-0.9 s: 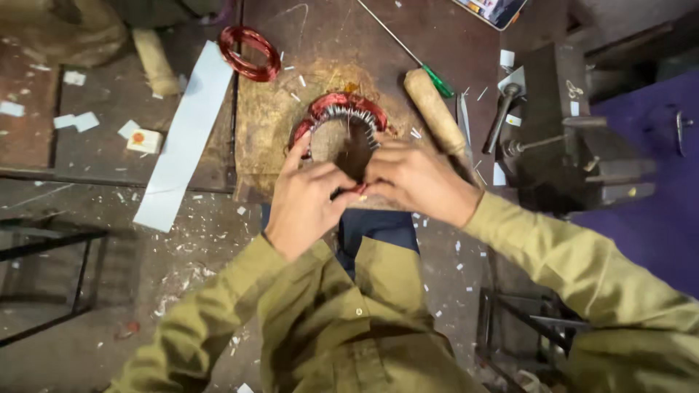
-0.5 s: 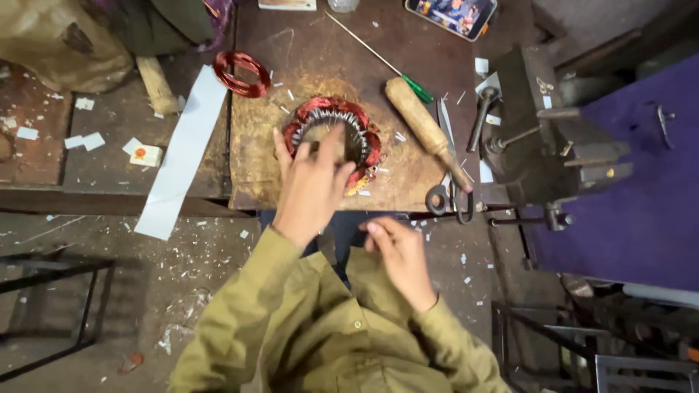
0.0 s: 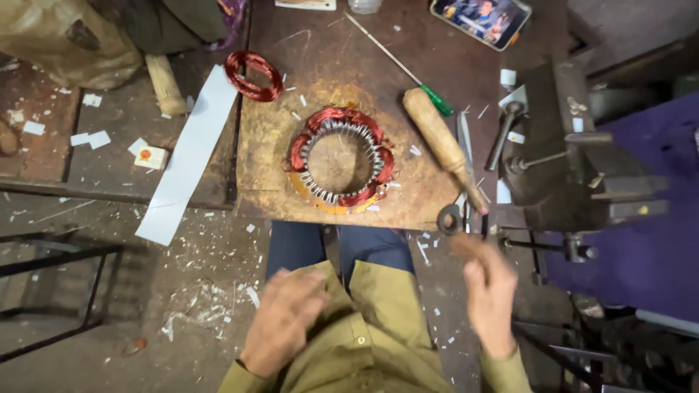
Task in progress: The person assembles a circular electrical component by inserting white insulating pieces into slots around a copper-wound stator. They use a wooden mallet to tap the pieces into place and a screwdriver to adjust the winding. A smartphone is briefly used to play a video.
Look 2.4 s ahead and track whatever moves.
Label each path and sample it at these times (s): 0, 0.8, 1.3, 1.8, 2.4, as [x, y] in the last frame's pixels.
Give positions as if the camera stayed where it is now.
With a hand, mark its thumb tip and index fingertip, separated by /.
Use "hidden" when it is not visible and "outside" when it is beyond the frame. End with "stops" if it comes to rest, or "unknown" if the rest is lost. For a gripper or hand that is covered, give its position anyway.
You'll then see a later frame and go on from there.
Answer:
copper-wound stator: [340, 157] [324, 143] [369, 128] [353, 124] [338, 111]
wooden mallet: [441, 143] [441, 143] [441, 143] [448, 141] [444, 227]
left hand: [300, 288]/[311, 275] [311, 97]/[307, 101] [389, 75]/[355, 84] [377, 97]/[338, 63] [337, 54]/[324, 58]
right hand: [450, 254]/[452, 237] [349, 142]/[343, 100] [391, 224]/[404, 214] [463, 180]/[482, 176] [414, 241]/[421, 235]

